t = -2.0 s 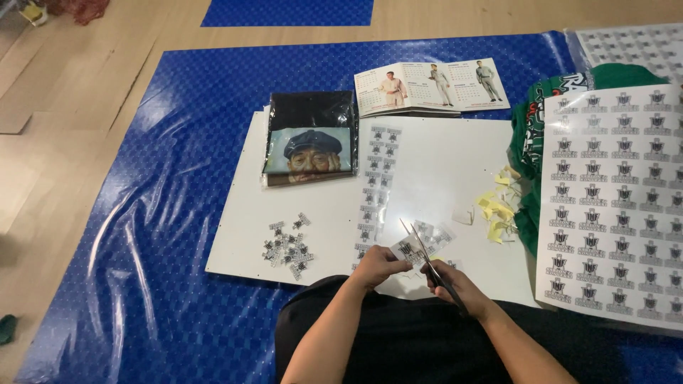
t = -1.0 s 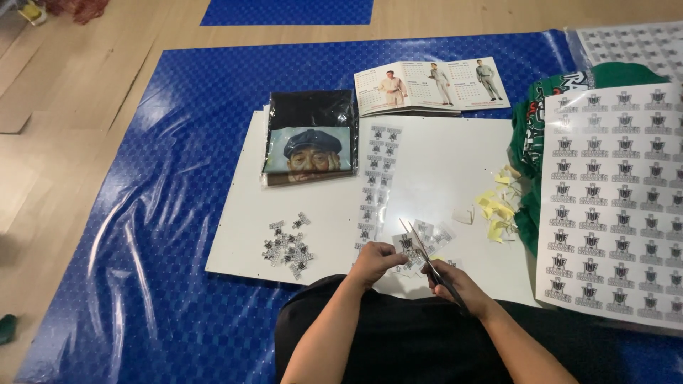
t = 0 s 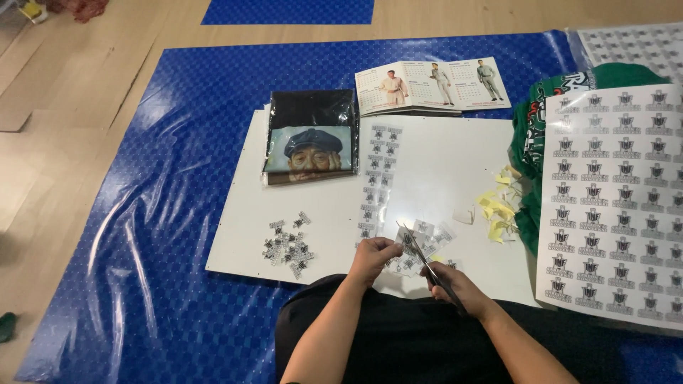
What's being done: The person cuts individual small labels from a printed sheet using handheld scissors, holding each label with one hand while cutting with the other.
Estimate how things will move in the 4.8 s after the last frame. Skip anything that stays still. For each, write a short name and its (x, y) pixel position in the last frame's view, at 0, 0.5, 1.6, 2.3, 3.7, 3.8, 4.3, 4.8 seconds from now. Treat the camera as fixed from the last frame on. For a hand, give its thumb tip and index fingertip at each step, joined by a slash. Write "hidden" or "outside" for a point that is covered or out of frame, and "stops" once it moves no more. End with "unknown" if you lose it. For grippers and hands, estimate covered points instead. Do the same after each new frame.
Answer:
small clear label with black logo: (406, 240) (403, 241) (405, 244) (405, 246) (406, 250) (407, 250) (411, 249) (413, 252)
left hand: (399, 248)/(400, 251) (410, 255)/(411, 256) (409, 259)/(409, 262) (412, 260)/(413, 263) (410, 267)/(412, 266) (412, 265)/(412, 269) (408, 255)/(413, 259) (410, 254)/(413, 260)

